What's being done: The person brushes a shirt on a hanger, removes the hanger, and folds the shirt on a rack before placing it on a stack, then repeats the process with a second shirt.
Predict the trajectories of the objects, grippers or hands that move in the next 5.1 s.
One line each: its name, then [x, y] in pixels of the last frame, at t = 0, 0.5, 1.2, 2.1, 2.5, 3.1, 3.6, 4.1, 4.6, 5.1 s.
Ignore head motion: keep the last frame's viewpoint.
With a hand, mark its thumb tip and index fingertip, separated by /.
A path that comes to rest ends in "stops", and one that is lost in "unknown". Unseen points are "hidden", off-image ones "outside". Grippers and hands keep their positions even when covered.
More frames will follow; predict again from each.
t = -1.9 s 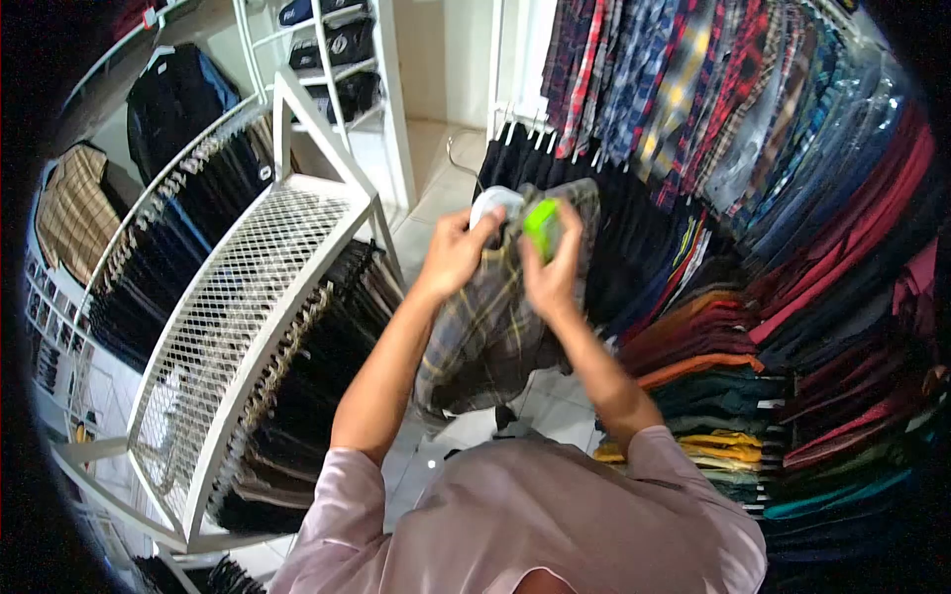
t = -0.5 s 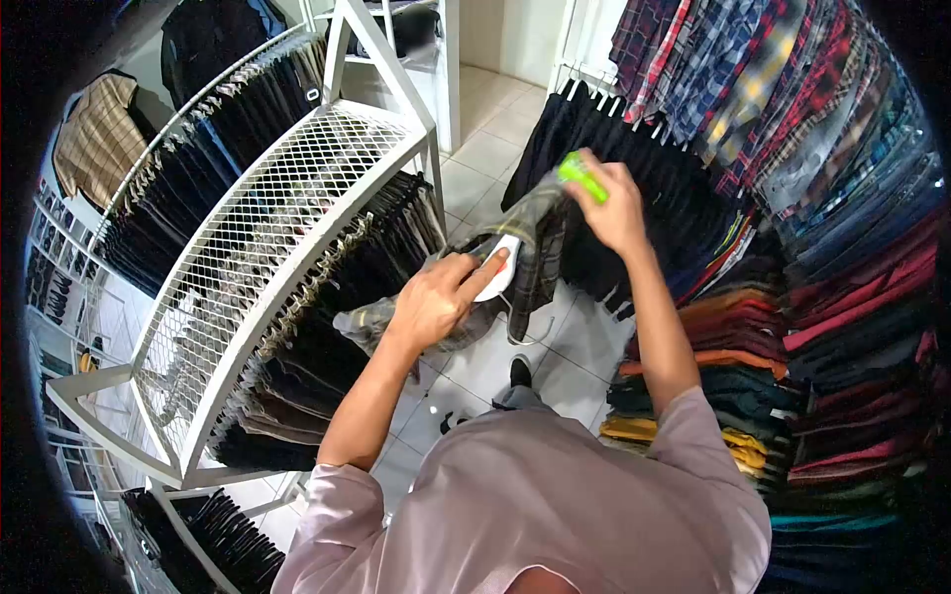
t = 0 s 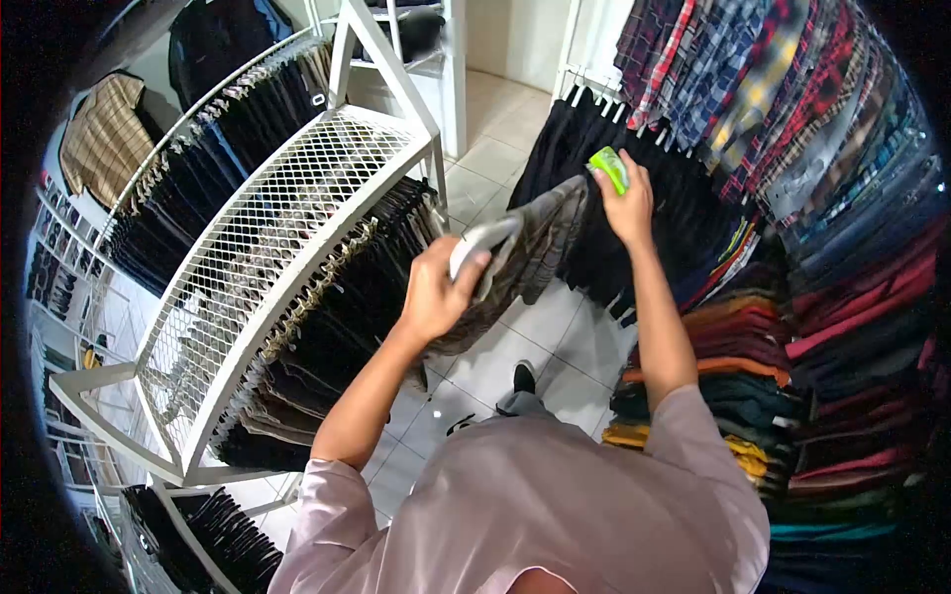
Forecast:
grey and yellow plaid shirt: [517, 267] [484, 245] [473, 286] [403, 320] [430, 266] [552, 234] [520, 217] [369, 281] [198, 251] [228, 266]
white hanger with red label: [483, 241] [435, 160] [447, 204] [364, 258] [404, 223] [535, 150] [487, 184] [301, 217] [152, 186] [173, 205]
green clothes brush: [608, 169] [454, 342] [571, 164] [382, 146] stops
left hand: [479, 260]/[479, 236] [432, 151]/[457, 162] [451, 205]/[463, 218] [386, 254]/[379, 241] [420, 224]/[401, 213] [528, 148]/[505, 138] [448, 246]/[410, 213] [273, 368]/[246, 369] [124, 302]/[108, 346] [148, 250]/[148, 284]
right hand: [597, 173]/[617, 153] [462, 356]/[462, 315] [559, 169]/[590, 144] [381, 160]/[388, 128] [377, 145]/[382, 124] [588, 215]/[587, 192] [557, 178]/[561, 160] [421, 186]/[417, 164] [247, 130]/[254, 118] [217, 173]/[227, 161]

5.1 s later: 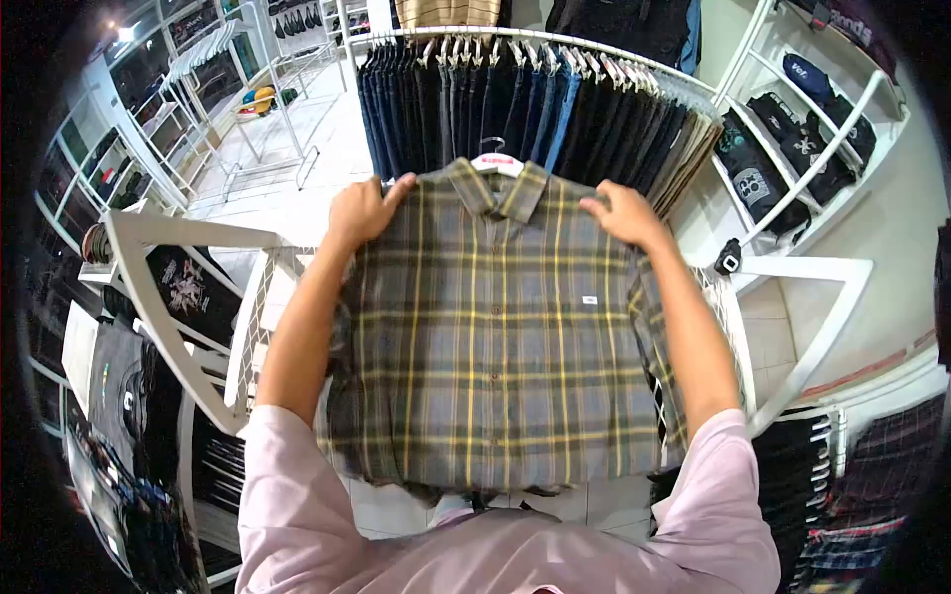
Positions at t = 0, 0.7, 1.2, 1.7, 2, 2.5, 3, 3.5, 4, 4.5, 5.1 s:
grey and yellow plaid shirt: [495, 327] [495, 340] [493, 343] [491, 342] [490, 349] [488, 348] [488, 353] [498, 353] [494, 347] [493, 354] [494, 358]
white hanger with red label: [496, 163] [496, 171] [503, 166] [502, 185] [484, 192] hidden hidden hidden hidden hidden hidden
left hand: [414, 179]/[373, 202] [423, 199]/[389, 213] [405, 191]/[393, 208] [403, 190]/[397, 206] [397, 186]/[392, 202] [393, 184]/[391, 198] [389, 184]/[389, 199] [420, 303]/[406, 288] [449, 398]/[439, 368] [460, 406]/[423, 392] [475, 431]/[438, 433]
right hand: [582, 201]/[599, 193] [491, 158]/[509, 141] [500, 147]/[520, 124] [491, 169]/[495, 140] [484, 202]/[476, 177] [507, 202]/[500, 200] [462, 204]/[499, 237] [615, 277]/[631, 268] [637, 262]/[641, 263] [516, 298]/[538, 311] [510, 307]/[533, 340]

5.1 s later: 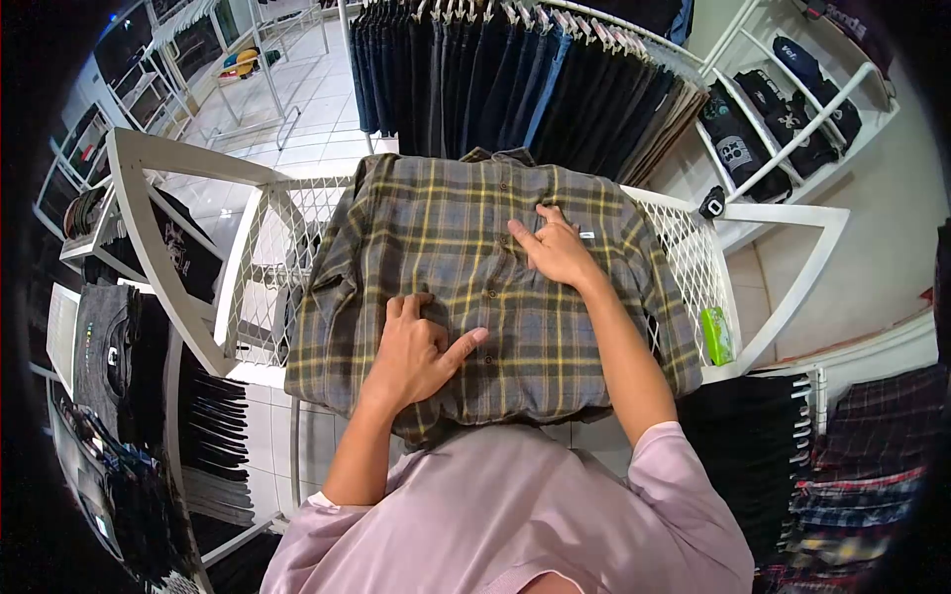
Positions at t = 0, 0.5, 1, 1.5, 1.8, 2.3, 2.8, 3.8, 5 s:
grey and yellow plaid shirt: [487, 290] [476, 299] [480, 304] [488, 329] [491, 322] [479, 305] [476, 282] stops
white hanger with red label: hidden hidden hidden hidden hidden [434, 416] [456, 409] [431, 480] [237, 553]
left hand: [481, 341]/[440, 351] [407, 396]/[400, 388] [427, 473]/[425, 468] [465, 537]/[400, 495] [395, 514]/[400, 494] [343, 284]/[304, 245] [444, 441]/[433, 433] [440, 517]/[437, 504] [259, 572]/[252, 562]
right hand: [511, 226]/[530, 264] [544, 296]/[550, 292] [505, 476]/[515, 448] [601, 460]/[599, 447] [626, 455]/[626, 444] [604, 271]/[626, 254] [470, 424]/[489, 424] [507, 525]/[513, 508] [263, 565]/[253, 553]

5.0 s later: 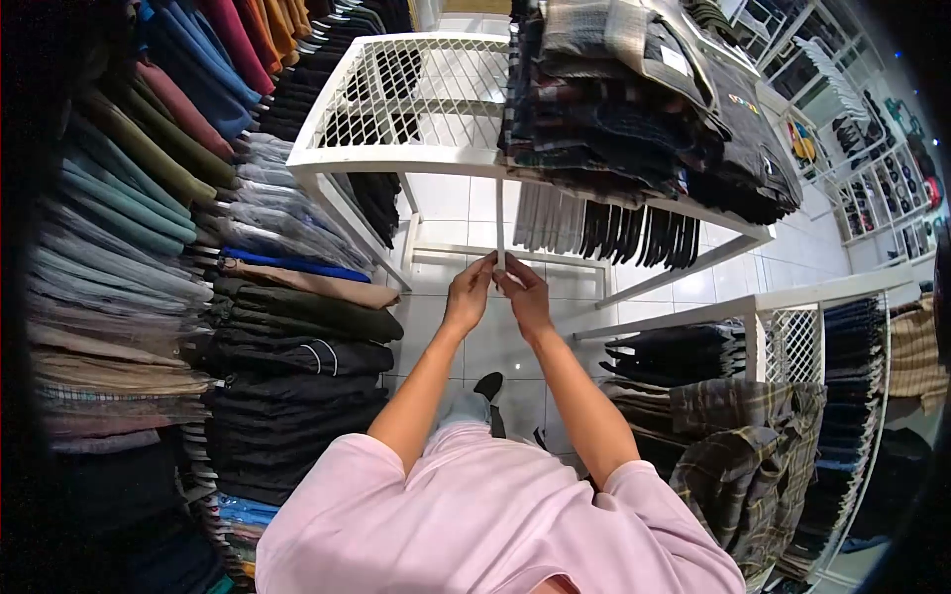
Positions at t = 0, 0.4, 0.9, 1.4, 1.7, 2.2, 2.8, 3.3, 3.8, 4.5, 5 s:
grey and yellow plaid shirt: [743, 468] [743, 468] [743, 468] [743, 468] [743, 468] [742, 473] [730, 487] [723, 471] [704, 465] [759, 480] [789, 523]
white hanger with red label: [501, 230] [510, 212] [520, 214] hidden hidden hidden hidden hidden hidden hidden hidden
left hand: [488, 265]/[491, 252] [497, 240]/[502, 229] [505, 249]/[511, 236] [618, 335]/[617, 324] [709, 447]/[715, 433] [765, 447]/[770, 430] [772, 439]/[765, 438] [821, 448]/[821, 437] [819, 416]/[813, 398] [871, 442]/[877, 430] unknown
right hand: [498, 273]/[504, 256] [503, 242]/[510, 229] [512, 250]/[517, 240] [641, 358]/[649, 344] [722, 496]/[732, 491] [730, 567]/[729, 572] outside [791, 541]/[788, 541] [796, 511]/[786, 519] [818, 562]/[818, 562] unknown

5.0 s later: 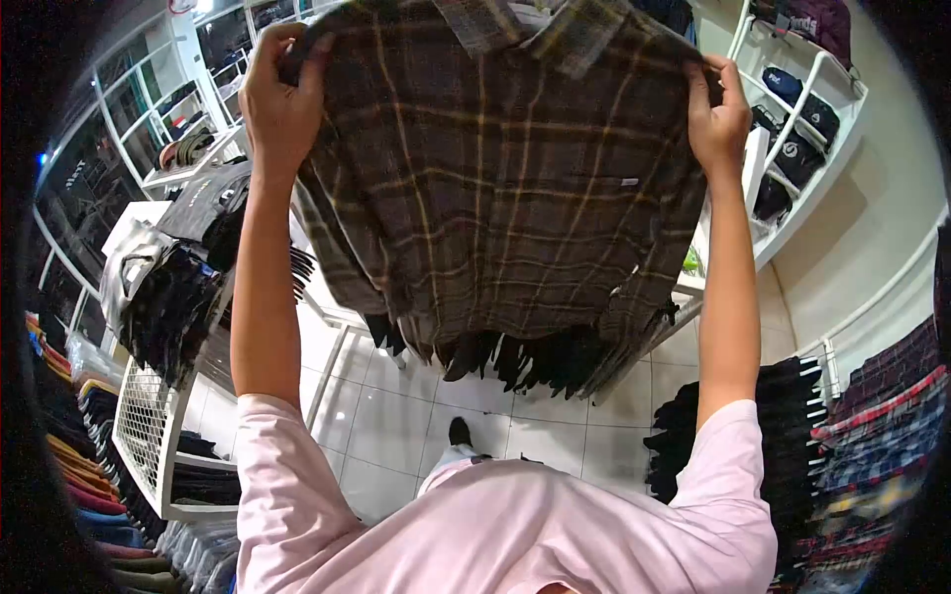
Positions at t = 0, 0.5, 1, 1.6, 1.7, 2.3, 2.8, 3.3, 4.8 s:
grey and yellow plaid shirt: [498, 178] [473, 252] [492, 265] [453, 322] [446, 319] [480, 299] [558, 311] [549, 306] [513, 295]
left hand: [320, 42]/[307, 30] [328, 161]/[304, 145] [327, 250]/[317, 231] [421, 187]/[440, 150] [465, 220]/[492, 181] [403, 256]/[423, 225] [567, 244]/[572, 245] [634, 212]/[632, 227] [342, 154]/[339, 157]
right hand: [689, 64]/[698, 57] [644, 139]/[651, 129] [653, 199]/[658, 189] [606, 312]/[594, 298] [564, 276]/[564, 248] [609, 230]/[593, 198] [635, 269]/[623, 233] [609, 334]/[629, 321] [705, 271]/[701, 274]

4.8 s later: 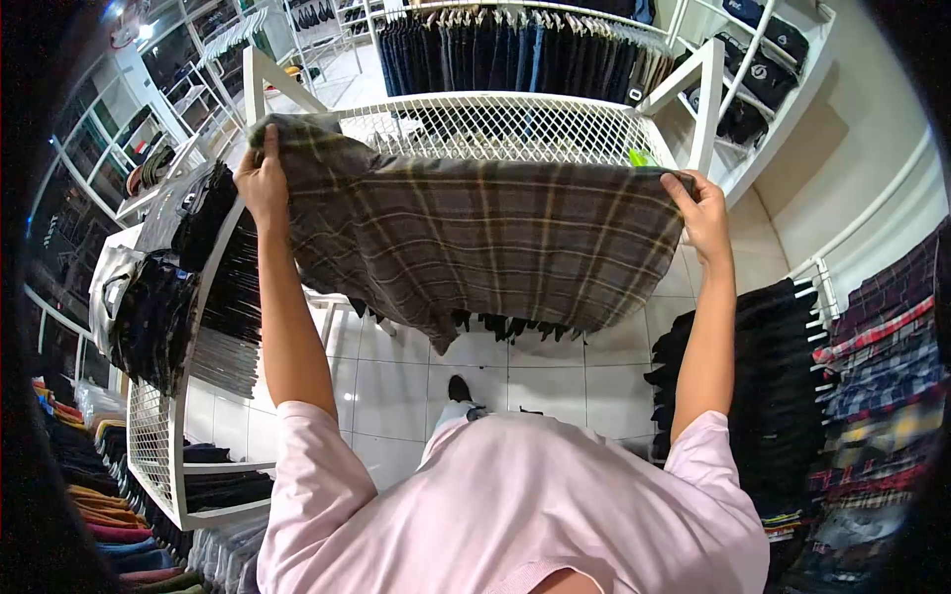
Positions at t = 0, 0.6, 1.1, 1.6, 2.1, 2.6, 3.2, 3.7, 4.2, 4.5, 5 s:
grey and yellow plaid shirt: [475, 238] [432, 78] [461, 133] [451, 145] [458, 158] [439, 160] [395, 161] [378, 132] [417, 157] [403, 139] [431, 161]
left hand: [273, 128]/[274, 133] [251, 13]/[235, 21] [390, 40]/[386, 34] [396, 54]/[391, 59] [352, 88]/[350, 89] [357, 145]/[350, 146] [355, 146]/[342, 146] [349, 144]/[348, 138] [362, 148]/[356, 156] [359, 148]/[352, 152] [363, 125]/[354, 131]
right hand: [664, 179]/[661, 184] [644, 43]/[649, 51] [565, 62]/[574, 68] [560, 74]/[565, 74] [589, 105]/[591, 100] [532, 123]/[532, 112] [369, 108]/[380, 99] [412, 100]/[425, 90] [440, 119]/[454, 105] [457, 65]/[466, 65] [577, 125]/[590, 129]

